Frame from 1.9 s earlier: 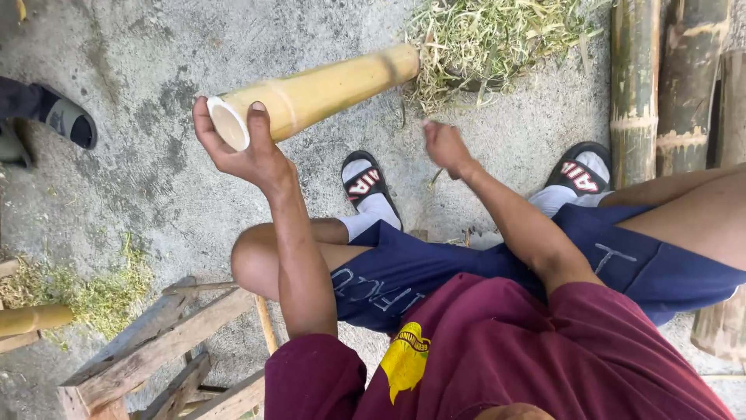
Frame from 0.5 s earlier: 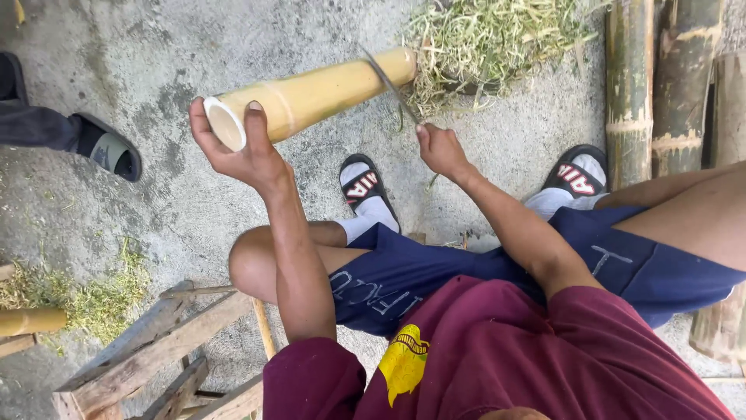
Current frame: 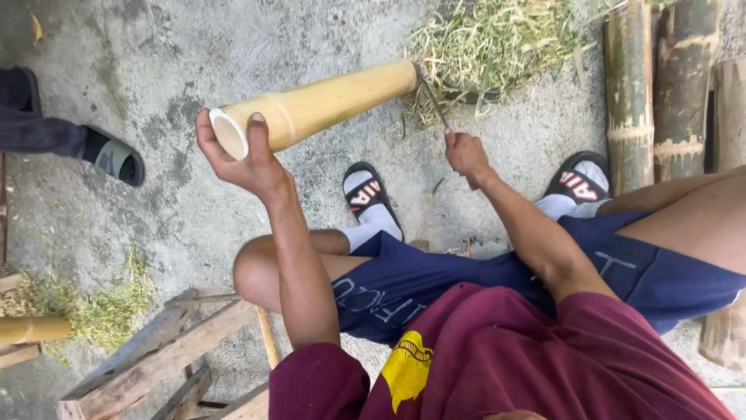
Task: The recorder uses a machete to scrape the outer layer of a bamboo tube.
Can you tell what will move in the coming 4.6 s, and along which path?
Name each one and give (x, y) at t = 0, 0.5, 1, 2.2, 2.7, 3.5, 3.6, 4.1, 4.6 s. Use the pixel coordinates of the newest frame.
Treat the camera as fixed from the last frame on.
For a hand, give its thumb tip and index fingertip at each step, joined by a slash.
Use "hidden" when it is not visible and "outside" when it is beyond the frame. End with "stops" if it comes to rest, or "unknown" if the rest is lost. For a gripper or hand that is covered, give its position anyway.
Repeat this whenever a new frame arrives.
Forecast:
machete: (438, 110) (407, 107) (411, 108) (435, 109) (398, 107) (404, 109) (431, 103) (418, 104) (409, 109)
left hand: (255, 120)/(204, 109) (255, 126)/(204, 111) (253, 125)/(203, 114) (257, 116)/(205, 112) (254, 114)/(203, 114) (252, 110)/(204, 114) (251, 111)/(203, 116) (248, 103)/(198, 113) (253, 107)/(204, 117)
right hand: (448, 126)/(449, 152) (421, 123)/(429, 142) (424, 124)/(432, 142) (443, 122)/(444, 148) (414, 128)/(415, 144) (419, 130)/(423, 151) (438, 124)/(442, 143) (426, 129)/(426, 146) (418, 127)/(420, 147)

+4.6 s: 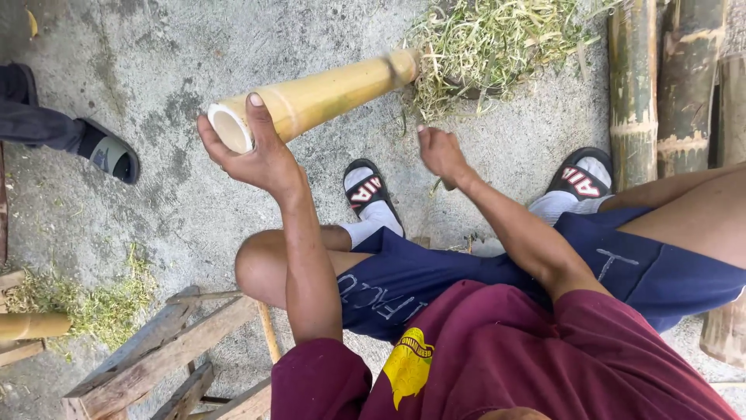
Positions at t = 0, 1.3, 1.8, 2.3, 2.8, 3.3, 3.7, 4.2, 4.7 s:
machete: (410, 105) (433, 105) (413, 101) (434, 108) (424, 101) (425, 104) (416, 103) (409, 103) (434, 110)
right hand: (419, 123)/(421, 143) (440, 125)/(441, 149) (423, 122)/(423, 144) (436, 120)/(436, 139) (430, 115)/(429, 142) (432, 124)/(436, 140) (423, 123)/(423, 149) (421, 127)/(423, 147) (439, 123)/(439, 151)

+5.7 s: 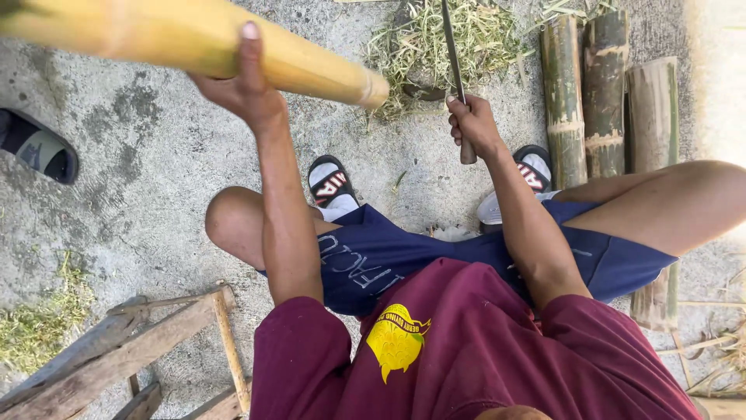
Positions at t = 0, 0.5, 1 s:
pale yellow bamboo tube: (192, 41) (357, 65) (436, 48)
machete: (455, 64) (545, 41) (619, 39)
left hand: (247, 34)/(191, 26) (237, 65)/(254, 55) (333, 32)/(359, 36)
right hand: (450, 97)/(451, 112) (547, 69)/(512, 69) (579, 61)/(574, 41)

